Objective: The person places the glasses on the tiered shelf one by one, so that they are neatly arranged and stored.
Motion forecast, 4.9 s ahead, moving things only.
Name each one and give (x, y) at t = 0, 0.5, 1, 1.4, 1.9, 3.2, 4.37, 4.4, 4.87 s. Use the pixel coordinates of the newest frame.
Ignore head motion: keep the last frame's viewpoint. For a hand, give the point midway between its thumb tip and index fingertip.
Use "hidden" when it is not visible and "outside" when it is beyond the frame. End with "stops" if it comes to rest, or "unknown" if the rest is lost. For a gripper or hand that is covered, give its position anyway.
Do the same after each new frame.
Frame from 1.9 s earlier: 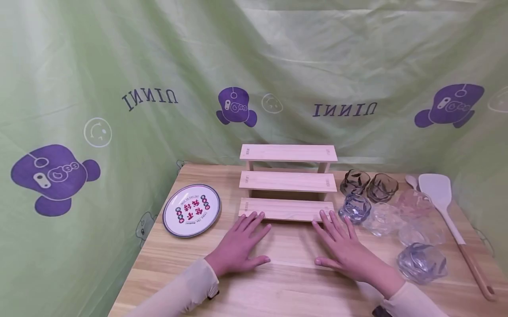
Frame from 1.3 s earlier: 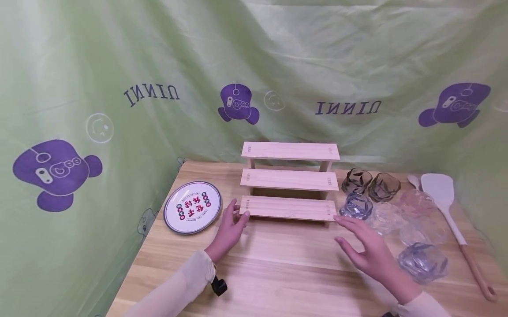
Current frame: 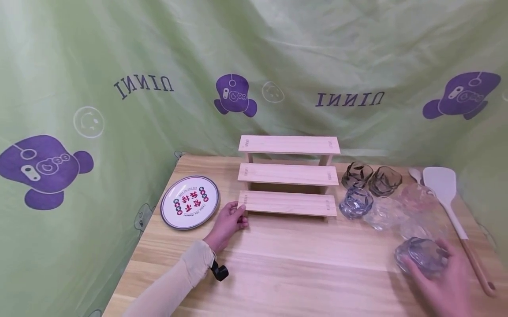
blue tinted glass: (421, 257) (396, 253) (389, 250) (369, 234) (301, 160) (253, 129) stops
right hand: (426, 252) (402, 252) (389, 250) (369, 229) (300, 158) (251, 126) (443, 211) (444, 214) (447, 223)

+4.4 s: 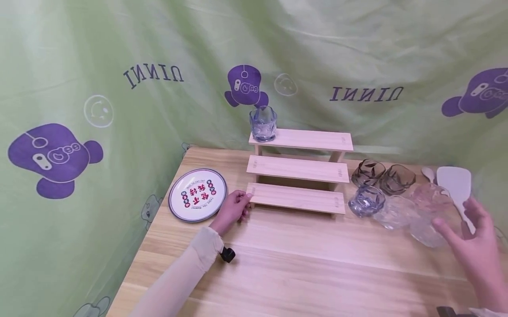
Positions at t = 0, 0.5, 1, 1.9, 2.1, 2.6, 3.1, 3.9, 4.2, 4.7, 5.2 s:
clear glass: (429, 231) (429, 231) (431, 233) (426, 240) (424, 241) (417, 244) (394, 229) (319, 148) (303, 130) (300, 125) (302, 126)
right hand: (458, 212) (459, 221) (443, 230) unknown

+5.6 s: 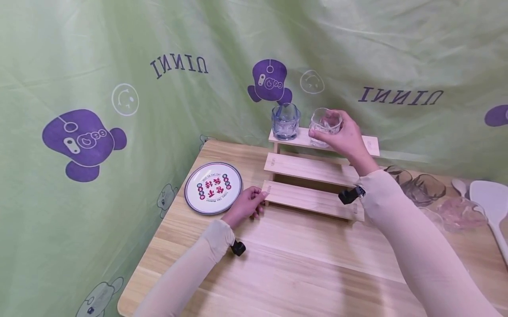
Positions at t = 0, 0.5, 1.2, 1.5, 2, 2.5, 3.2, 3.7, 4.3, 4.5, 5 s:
clear glass: (420, 224) (420, 224) (420, 224) (420, 224) (422, 229) (424, 232) (424, 238) (427, 243) (428, 245) stops
right hand: (321, 122) (347, 129) (423, 200) (432, 215) (433, 222) (436, 229) (432, 235) (432, 238) (431, 241) stops

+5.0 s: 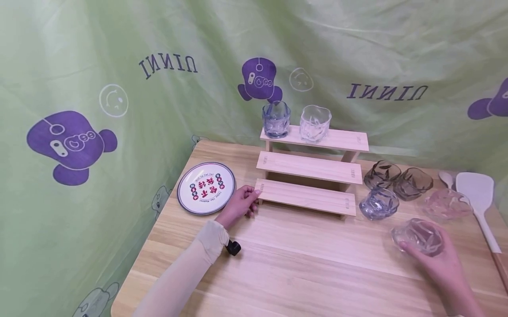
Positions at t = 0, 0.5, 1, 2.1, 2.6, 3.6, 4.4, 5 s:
clear glass: (418, 239) (420, 222) (400, 173) (352, 127) stops
right hand: (416, 233) (418, 216) (395, 165) (349, 121) (369, 126) (393, 194) (387, 204) (377, 209)

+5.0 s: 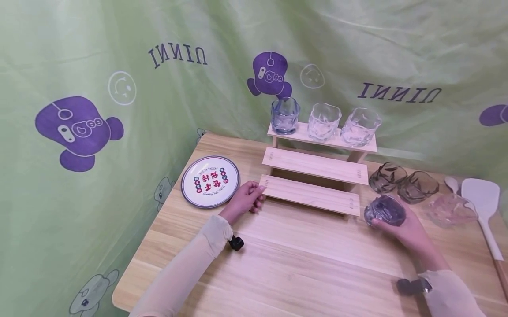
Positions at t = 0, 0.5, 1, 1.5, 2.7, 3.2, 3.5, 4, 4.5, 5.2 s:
blue tinted glass: (385, 212) (389, 210) (369, 191) (317, 160) (278, 148) stops
right hand: (381, 209) (388, 206) (364, 187) (311, 157) (275, 144) (281, 144) (312, 158) (394, 177) (403, 184) (391, 178)

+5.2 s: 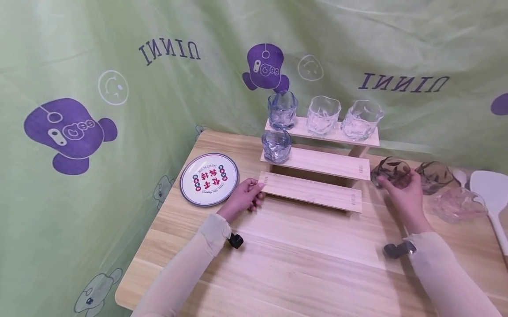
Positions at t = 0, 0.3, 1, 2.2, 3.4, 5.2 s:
smoky dark glass: (391, 173) (392, 178) (391, 183) (402, 174) (321, 153) (318, 153)
right hand: (395, 173) (397, 174) (394, 177) (402, 169) (317, 151) (473, 192)

